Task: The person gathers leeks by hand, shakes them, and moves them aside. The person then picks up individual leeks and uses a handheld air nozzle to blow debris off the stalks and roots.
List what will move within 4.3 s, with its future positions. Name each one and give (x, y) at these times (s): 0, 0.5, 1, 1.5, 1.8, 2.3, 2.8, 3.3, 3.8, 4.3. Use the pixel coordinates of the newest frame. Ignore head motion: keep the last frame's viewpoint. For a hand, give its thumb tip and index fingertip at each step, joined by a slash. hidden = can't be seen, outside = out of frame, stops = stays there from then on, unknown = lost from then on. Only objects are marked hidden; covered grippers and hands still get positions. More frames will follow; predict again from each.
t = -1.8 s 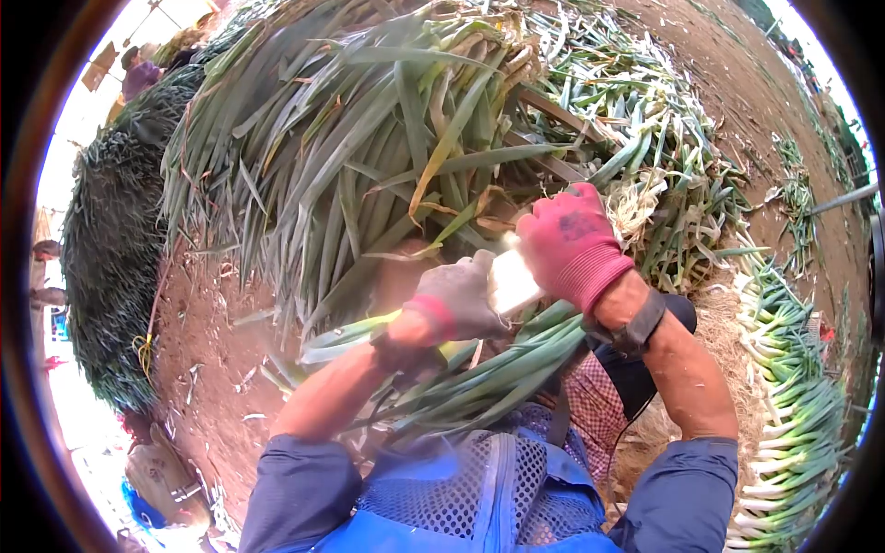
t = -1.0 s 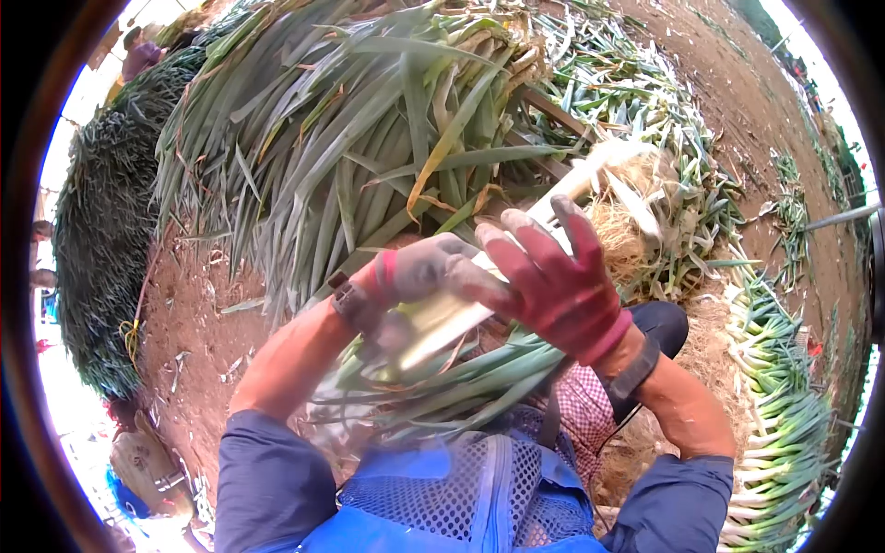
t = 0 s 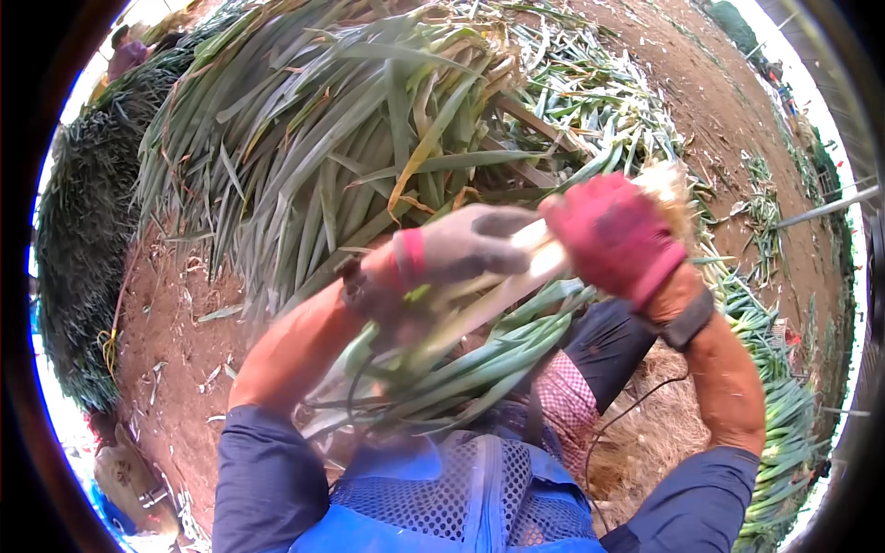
bunch of peeled leeks: (519, 276) (727, 136) (718, 215) (694, 224) (735, 280) hidden outside hidden hidden hidden
bunch of leeks with roots: (501, 357) (501, 357) (501, 357) (501, 357) (501, 357) (501, 357) (501, 357) (501, 357) (539, 336) (525, 340)
left hand: (532, 265)/(548, 223) (436, 161)/(432, 129) (603, 196)/(590, 164) (496, 225)/(487, 218) (466, 252)/(456, 245) (455, 252)/(442, 249) (505, 272)/(498, 273) (561, 283)/(551, 275) (550, 348)/(537, 316) (543, 360)/(534, 330)
right hand: (559, 213)/(569, 208) (852, 180)/(843, 155) (835, 250)/(842, 234) (823, 263)/(823, 239) (797, 282)/(797, 288) (778, 531)/(777, 542) outside (737, 390)/(743, 379) (561, 310)/(554, 320) (537, 319)/(538, 322)

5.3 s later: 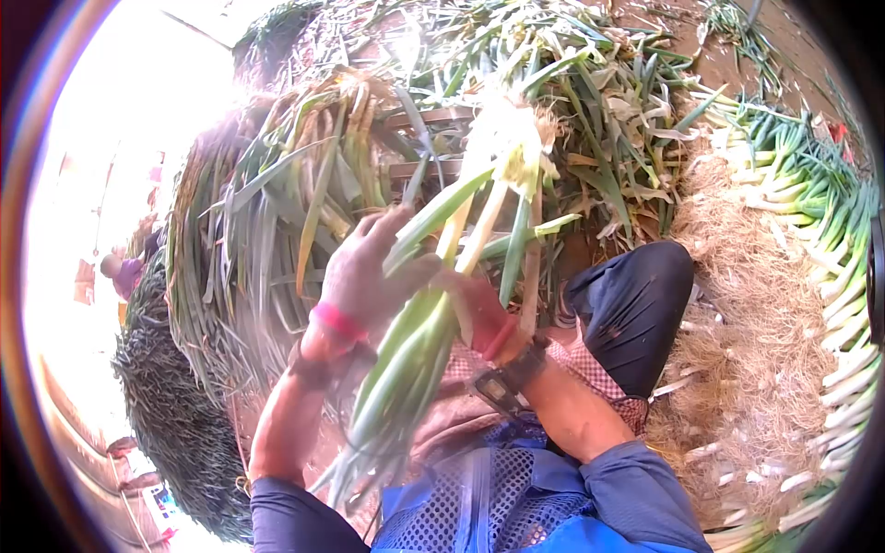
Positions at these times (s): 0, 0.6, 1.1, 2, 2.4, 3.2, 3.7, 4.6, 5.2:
bunch of leeks with roots: (440, 283) (441, 285) (453, 309) (350, 344) (406, 351) (472, 305) hidden hidden hidden
handful of loose leek leaves: hidden hidden hidden hidden hidden hidden hidden (502, 136) (462, 134)
left hand: (434, 260)/(409, 207) (457, 303)/(457, 287) (452, 338)/(437, 315) (365, 389)/(370, 361) (408, 406)/(412, 385) (405, 359)/(417, 304) (456, 223)/(469, 168) (420, 340)/(416, 316) (444, 159)/(400, 157)
right hand: (427, 283)/(416, 274) (447, 345)/(438, 334) (477, 211)/(474, 214) (514, 182)/(517, 176) (408, 347)/(402, 337) (515, 326)/(517, 314) unknown

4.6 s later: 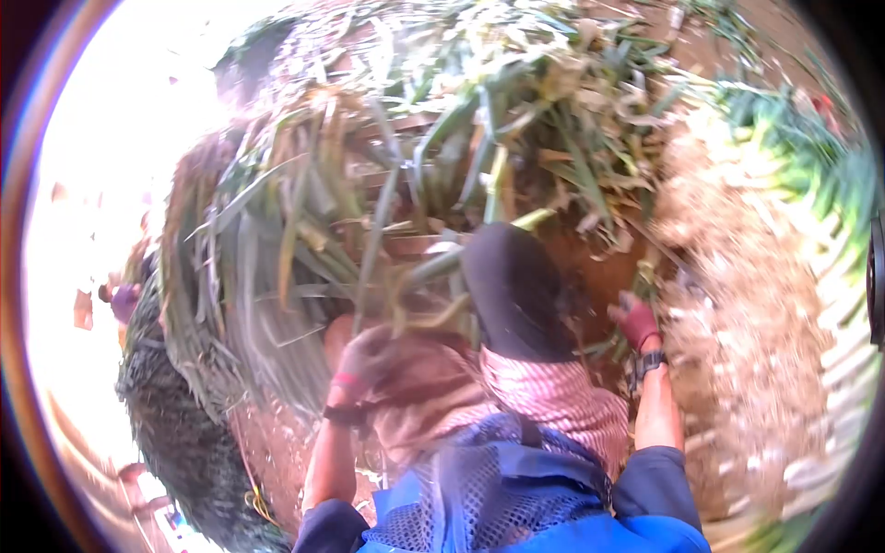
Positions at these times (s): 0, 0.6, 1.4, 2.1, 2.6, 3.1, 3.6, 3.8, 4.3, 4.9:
handheld air nozzle: hidden hidden hidden hidden (609, 239) (423, 224) (356, 315) (358, 310) (417, 194) (389, 190)
handful of loose leek leaves: (463, 138) (425, 141) (465, 98) hidden hidden hidden hidden hidden hidden hidden
loose green leek leaf: (456, 257) (456, 257) (456, 257) (471, 266) (411, 81) hidden hidden hidden hidden hidden
left hand: (397, 345)/(393, 322) (411, 166)/(370, 168) (454, 43)/(448, 44) (483, 255)/(458, 236) (373, 61)/(376, 57) (387, 199)/(406, 180) (336, 314)/(333, 290) (338, 312)/(333, 283) (333, 304)/(288, 300) (348, 327)/(306, 326)
right hand: (612, 308)/(623, 293) (575, 319)/(570, 313) (567, 287)/(564, 285) (582, 289)/(578, 290) (622, 261)/(612, 262) (474, 290)/(469, 288) (391, 369)/(386, 294) (388, 362)/(384, 294) (418, 219)/(417, 203) (397, 220)/(398, 210)

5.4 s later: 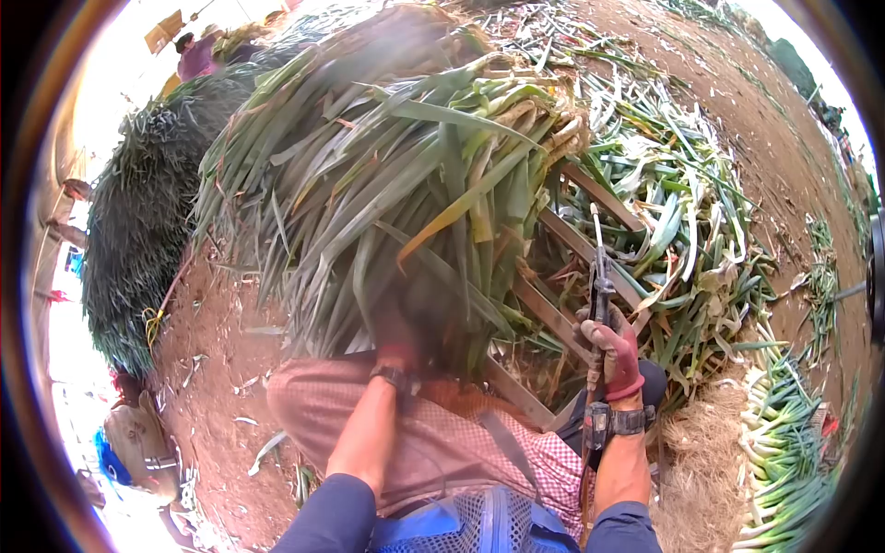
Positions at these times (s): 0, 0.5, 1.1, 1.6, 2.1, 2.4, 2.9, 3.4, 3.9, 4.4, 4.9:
handheld air nozzle: (602, 288) (600, 300) (609, 298) (590, 281) (597, 285) (604, 294) (612, 305) (635, 323) (643, 347) (629, 355) (619, 356)
bundle of unpeeled leeks: hidden (446, 151) (446, 151) (434, 149) (445, 153) (451, 160) (457, 212) (479, 259) (514, 259) stops
single leek: hidden hidden hidden hidden hidden hidden hidden hidden hidden (595, 249) (583, 264)
left hand: (426, 312)/(396, 281) (430, 344)/(408, 317) (371, 185)/(323, 151) (374, 193)/(340, 168) (388, 200)/(377, 194) (424, 225)/(400, 217) (450, 306)/(435, 302) (460, 382)/(456, 377) (505, 457)/(492, 407) (609, 270)/(606, 255) (575, 296)/(564, 263)
right hand: (594, 323)/(588, 308) (594, 323)/(592, 309) (600, 320)/(598, 307) (584, 313)/(582, 300) (590, 318)/(588, 302) (596, 325)/(594, 309) (602, 337)/(600, 320) (624, 356)/(624, 334) (626, 380)/(636, 347) (617, 387)/(641, 349) (614, 392)/(636, 346)

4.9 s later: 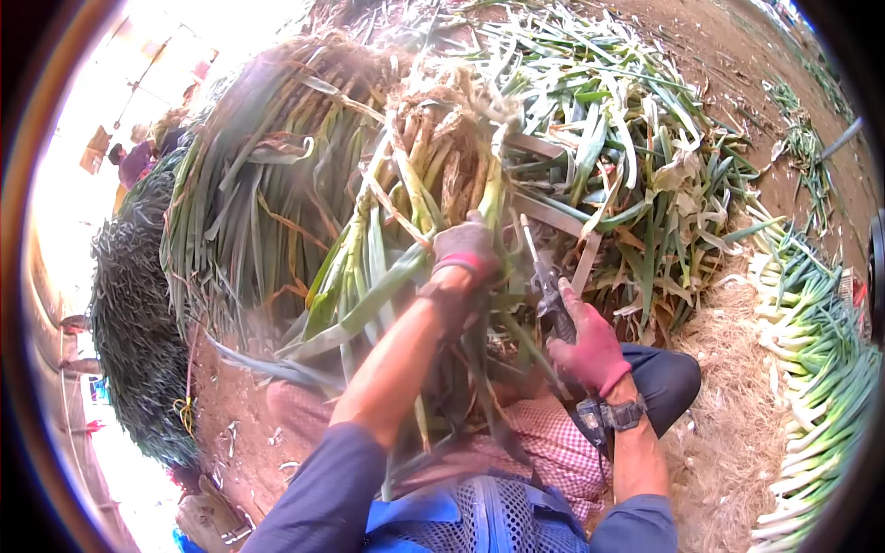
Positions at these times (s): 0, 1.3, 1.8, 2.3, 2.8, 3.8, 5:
handheld air nozzle: (550, 297) (520, 227) (538, 305) (570, 323) (561, 337) (540, 309) (566, 320)
single leek: (488, 214) (486, 239) (508, 265) (548, 326) (545, 274) stops
handful of loose leek leaves: hidden hidden hidden hidden (484, 302) (535, 211) (542, 198)
left hand: (488, 250)/(467, 221) (487, 294)/(462, 256) (506, 315)/(489, 282) (546, 381)/(549, 352) (515, 302)/(497, 288) (502, 138)/(513, 141) (456, 146)/(440, 146)
right hand: (555, 338)/(570, 280) (523, 252)/(537, 207) (541, 346)/(555, 286) (565, 358)/(587, 298) (563, 374)/(576, 315) (543, 333)/(551, 285) (566, 367)/(580, 305)

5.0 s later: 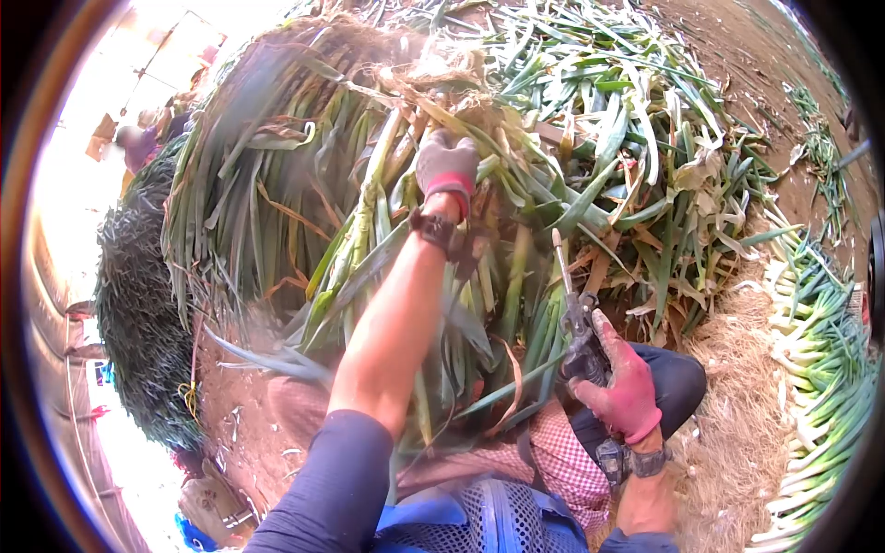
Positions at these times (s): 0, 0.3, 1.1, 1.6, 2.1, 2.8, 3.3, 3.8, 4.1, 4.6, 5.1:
handheld air nozzle: (581, 329) (582, 325) (576, 349) (537, 373) (509, 267) (507, 310) (475, 221) (571, 295) (535, 335) (492, 279) (494, 261)
single leek: (449, 180) (459, 172) (502, 239) (479, 257) (458, 255) (440, 261) (433, 263) (538, 328) (514, 297) (514, 297) hidden
left hand: (468, 133)/(451, 133) (480, 132)/(465, 144) (507, 239)/(507, 234) (483, 261)/(488, 255) (478, 265)/(487, 260) (475, 268)/(482, 261) (473, 270)/(478, 257) (567, 382)/(562, 370) (481, 288)/(482, 280) (468, 278)/(454, 270) (486, 289)/(459, 276)
right hand: (578, 380)/(597, 314) (580, 374)/(596, 312) (576, 389)/(600, 318) (559, 418)/(560, 349) (533, 298)/(527, 232) (527, 351)/(523, 285) (488, 258)/(487, 191) (574, 329)/(587, 271) (546, 378)/(552, 310) (506, 314)/(505, 253) (498, 298)/(508, 239)

